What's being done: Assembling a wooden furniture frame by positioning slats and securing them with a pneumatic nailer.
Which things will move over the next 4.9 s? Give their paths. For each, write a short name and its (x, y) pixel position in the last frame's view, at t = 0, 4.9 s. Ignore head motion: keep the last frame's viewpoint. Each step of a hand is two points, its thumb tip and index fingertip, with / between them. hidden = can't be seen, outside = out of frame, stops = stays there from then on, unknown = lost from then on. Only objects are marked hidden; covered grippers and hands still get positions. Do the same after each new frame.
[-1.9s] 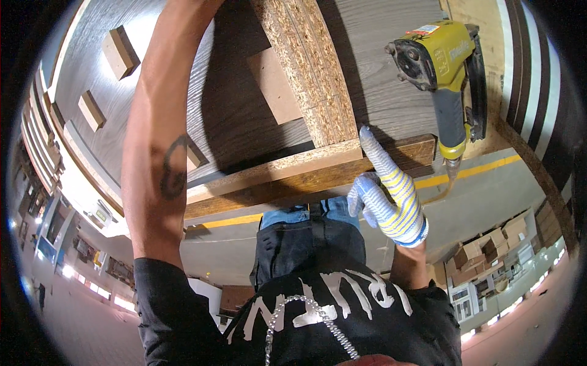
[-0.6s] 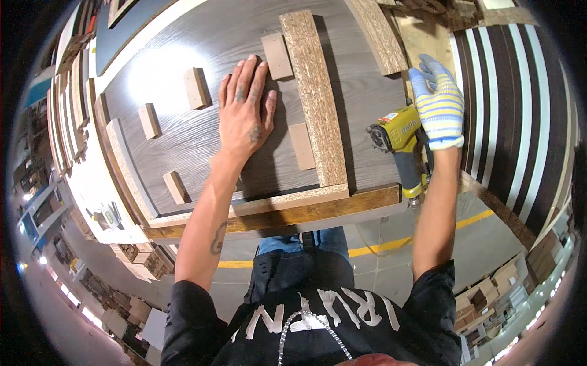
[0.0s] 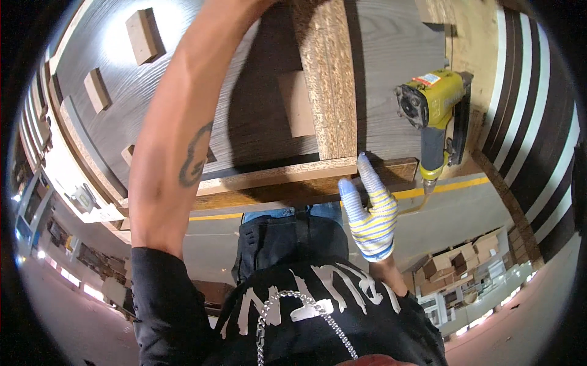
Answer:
yellow pneumatic nailer: (437, 105) (378, 199)
short wide particleboard slat: (328, 69) (340, 46)
right hand: (343, 184)/(361, 155) (387, 216)/(384, 177)

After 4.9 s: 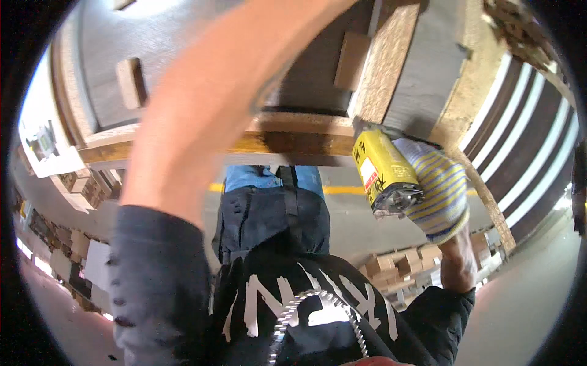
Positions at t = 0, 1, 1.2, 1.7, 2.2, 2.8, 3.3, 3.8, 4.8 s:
yellow pneumatic nailer: (385, 169) (444, 110) (443, 111) (444, 109) stops
short wide particleboard slat: (387, 55) (387, 55) (387, 55) (387, 55) (387, 55) (387, 55) (387, 55) (371, 26) (356, 23)
right hand: (394, 184)/(398, 149) (420, 155)/(434, 144) (410, 167)/(413, 160) unknown

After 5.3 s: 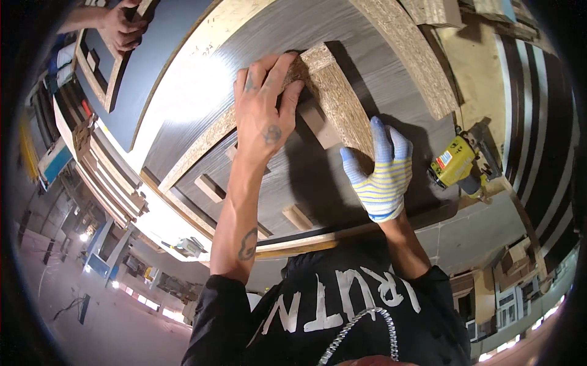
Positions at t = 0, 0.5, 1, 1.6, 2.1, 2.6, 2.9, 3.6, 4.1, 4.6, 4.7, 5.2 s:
short wide particleboard slat: (353, 126) (347, 120) (346, 105) (345, 105) (346, 105) (348, 106) (348, 106) (350, 107) (346, 105) (363, 142) stops
left hand: (296, 85)/(291, 60) (292, 88)/(285, 63) (299, 89)/(292, 63) (299, 91)/(294, 64) (300, 91)/(295, 63) (302, 90)/(297, 64) (302, 91)/(296, 65) (303, 90)/(298, 65) (300, 93)/(296, 66) (294, 94)/(291, 66) (296, 94)/(293, 66) (307, 97)/(294, 65)
right hand: (346, 150)/(375, 118) (337, 147)/(364, 107) (322, 111)/(341, 65) (323, 112)/(343, 65) (325, 113)/(344, 66) (327, 112)/(346, 67) (327, 112)/(345, 67) (327, 110)/(344, 65) (327, 112)/(347, 69) (321, 112)/(368, 48) (324, 113)/(374, 51) (324, 111)/(365, 48)

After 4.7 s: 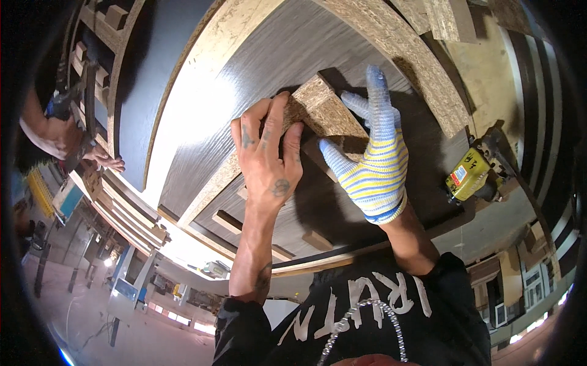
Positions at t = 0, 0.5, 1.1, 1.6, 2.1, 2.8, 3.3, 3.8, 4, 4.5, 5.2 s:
yellow pneumatic nailer: (471, 175) (471, 175) (471, 168) (468, 232) (383, 120) (403, 109) (378, 120) (372, 122) (376, 127) (395, 93) (297, 280)
long narrow particleboard slat: (230, 167) (231, 168) (238, 149) (249, 150) stops
left hand: (296, 126)/(287, 98) (308, 129)/(288, 97) (317, 119)/(289, 90) (350, 130)/(290, 92) (351, 125)/(300, 87) (351, 127)/(299, 86) (348, 127)/(296, 89) (347, 125)/(298, 85) (345, 133)/(277, 89) (340, 124)/(265, 86) (211, 220)/(179, 206)
right hand: (328, 143)/(372, 72) (328, 142)/(362, 69) (473, 187)/(496, 149) (472, 223)/(468, 172) (416, 118)/(369, 72) (432, 110)/(389, 62) (420, 121)/(376, 70) (406, 133)/(368, 79) (414, 133)/(369, 81) (441, 84)/(400, 49) (321, 279)/(297, 251)

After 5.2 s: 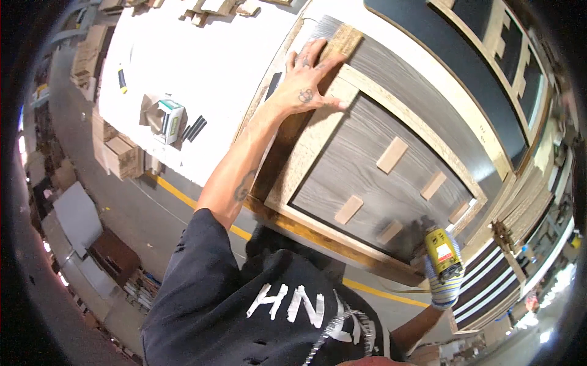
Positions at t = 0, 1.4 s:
yellow pneumatic nailer: (441, 251) (430, 217)
left hand: (345, 112)/(344, 59) (428, 142)/(428, 139)
right hand: (425, 260)/(445, 235) (416, 231)/(435, 212)

